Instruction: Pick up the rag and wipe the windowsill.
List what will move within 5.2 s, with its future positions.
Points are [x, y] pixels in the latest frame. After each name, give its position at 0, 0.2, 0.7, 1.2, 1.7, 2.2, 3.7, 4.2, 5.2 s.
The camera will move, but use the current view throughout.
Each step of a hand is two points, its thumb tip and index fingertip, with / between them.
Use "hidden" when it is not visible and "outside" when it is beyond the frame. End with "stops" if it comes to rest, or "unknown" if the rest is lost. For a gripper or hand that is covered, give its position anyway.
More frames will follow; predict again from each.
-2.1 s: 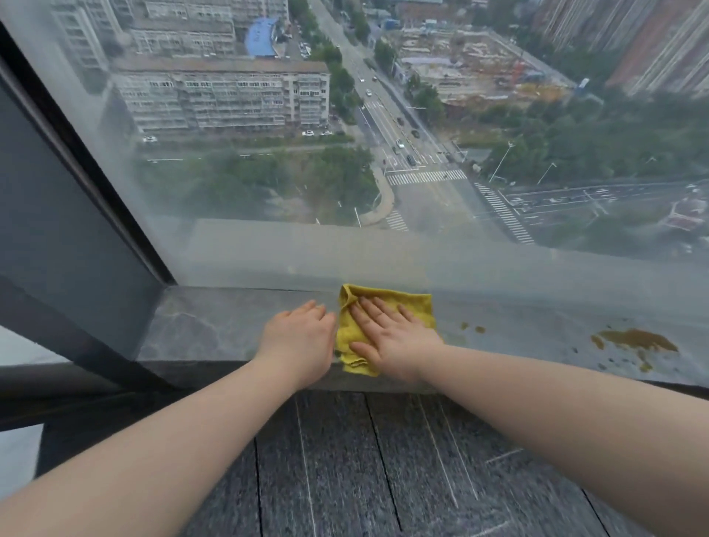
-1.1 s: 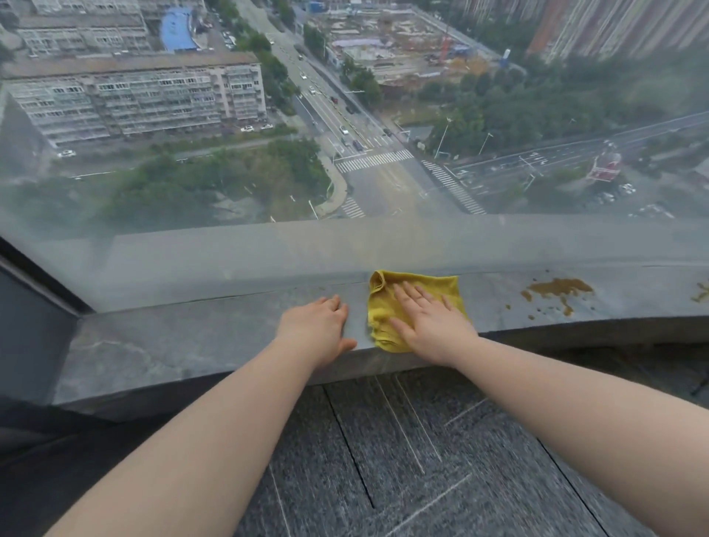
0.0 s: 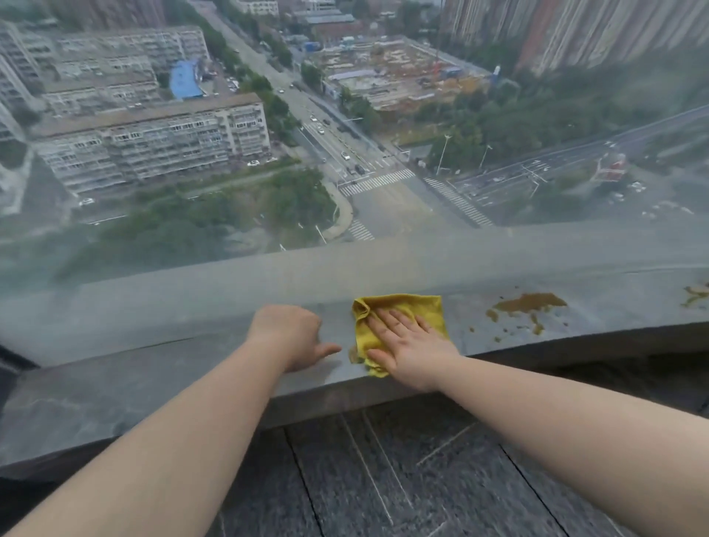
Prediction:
yellow rag: [399, 328] [473, 315] [544, 310] [579, 309] [618, 304] [708, 297] outside outside outside
left hand: [342, 341]/[310, 331] [411, 310]/[388, 306] [493, 337]/[476, 299] [488, 339]/[470, 302] [546, 310]/[519, 306] [668, 317]/[647, 285] outside/[694, 282] outside/[697, 277] outside
right hand: [368, 348]/[369, 312] [446, 330]/[443, 298] [502, 321]/[496, 292] [538, 315]/[536, 290] [583, 306]/[582, 282] [672, 294]/[674, 276] outside/[707, 266] outside outside

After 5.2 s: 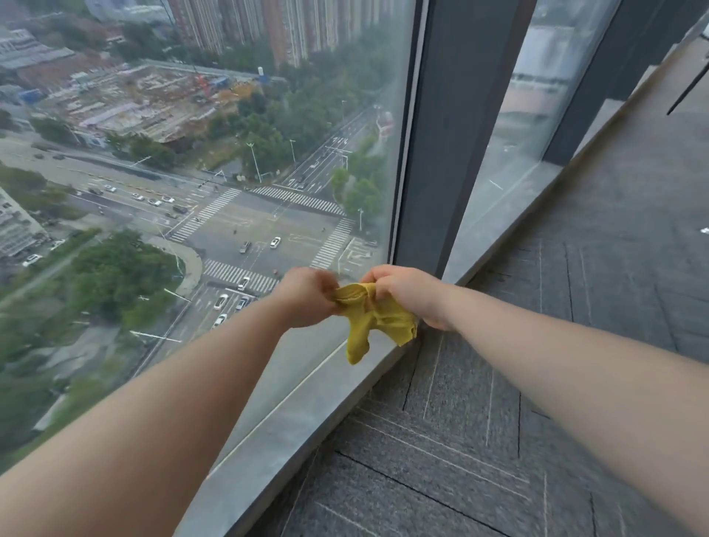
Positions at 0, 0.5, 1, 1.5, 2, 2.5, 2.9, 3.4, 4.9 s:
yellow rag: [372, 317] outside hidden hidden hidden hidden hidden hidden hidden
left hand: [348, 306]/[336, 300] outside unknown
right hand: [376, 296]/[359, 297] outside unknown

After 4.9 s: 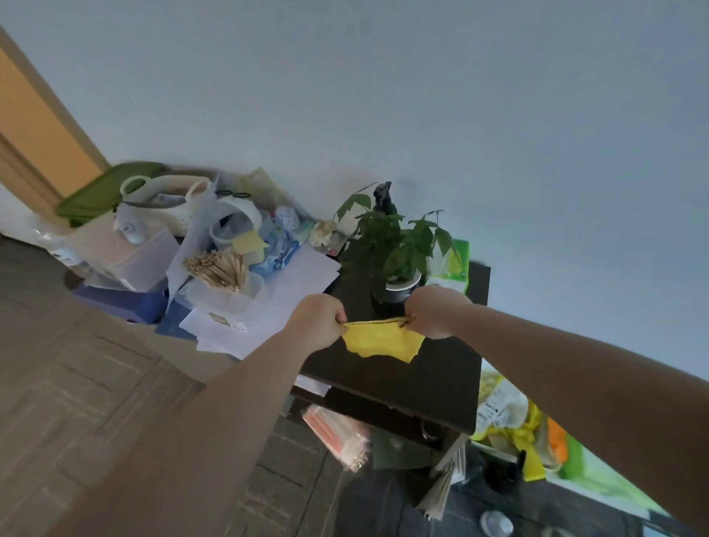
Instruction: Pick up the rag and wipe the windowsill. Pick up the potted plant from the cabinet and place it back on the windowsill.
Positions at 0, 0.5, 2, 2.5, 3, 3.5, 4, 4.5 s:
yellow rag: [381, 339] [369, 333] [367, 360] [367, 360] [367, 360] hidden hidden hidden
potted plant: [399, 252] [399, 252] [401, 259] [436, 218] outside hidden hidden hidden
left hand: [345, 323]/[345, 322] [340, 329]/[343, 324] [383, 290]/[382, 279] [405, 253]/[410, 229] [671, 205]/[677, 129] unknown
right hand: [414, 318]/[424, 329] [406, 341]/[404, 343] [390, 300]/[405, 285] [416, 271]/[437, 255] [708, 246]/outside unknown

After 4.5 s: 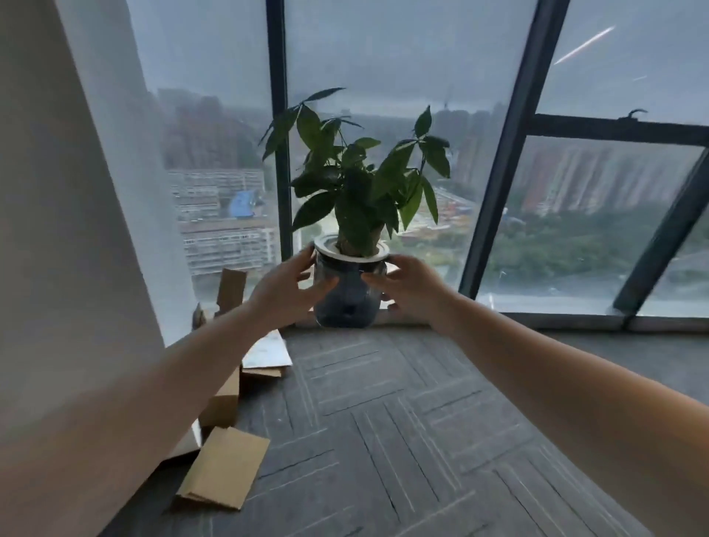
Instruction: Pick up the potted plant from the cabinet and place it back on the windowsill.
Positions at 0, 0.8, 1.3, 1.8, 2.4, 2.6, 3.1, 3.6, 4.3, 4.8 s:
potted plant: [354, 224] [466, 193] [471, 190] [460, 189] [447, 207] [439, 225] [425, 263] [421, 279] stops
left hand: [341, 279]/[325, 238] [449, 223]/[440, 205] [459, 214]/[454, 201] [451, 209]/[450, 201] [438, 227]/[438, 221] [433, 243]/[432, 237] [419, 275]/[419, 269] [415, 292]/[414, 288] [413, 301]/[412, 294] [413, 303]/[410, 300]
right hand: [358, 278]/[365, 270] [462, 221]/[462, 221] [470, 212]/[472, 215] [459, 208]/[461, 211] [443, 226]/[443, 225] [438, 241]/[439, 236] [424, 275]/[425, 271] [421, 291]/[422, 289] [423, 298]/[425, 295] [425, 303]/[428, 303]

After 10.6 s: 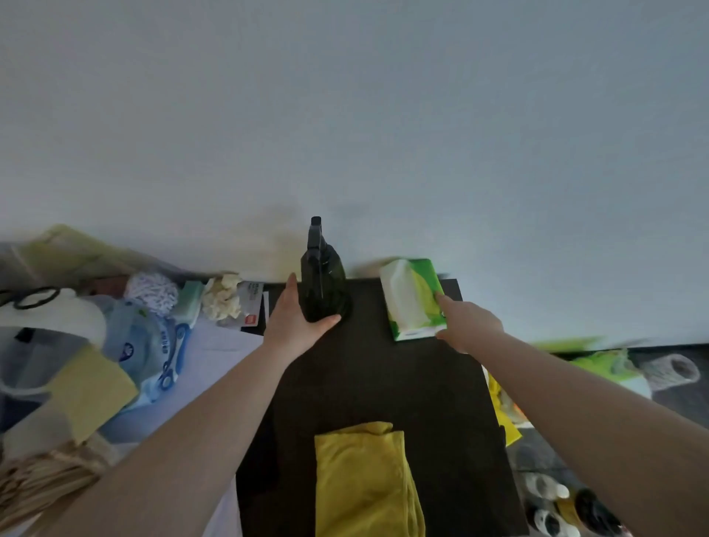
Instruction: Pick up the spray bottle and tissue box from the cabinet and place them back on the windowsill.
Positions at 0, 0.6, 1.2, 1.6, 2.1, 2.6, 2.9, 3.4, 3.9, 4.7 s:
green spray bottle: [322, 277] [343, 270] [587, 310] outside outside hidden hidden hidden hidden hidden
green tissue pack: [413, 298] [423, 300] [663, 356] outside hidden hidden hidden hidden hidden hidden
left hand: [343, 315]/[296, 270] [368, 287]/[331, 260] [644, 330]/[587, 270] outside unknown
right hand: [439, 330]/[437, 290] [450, 309]/[450, 312] outside/[696, 372] outside unknown

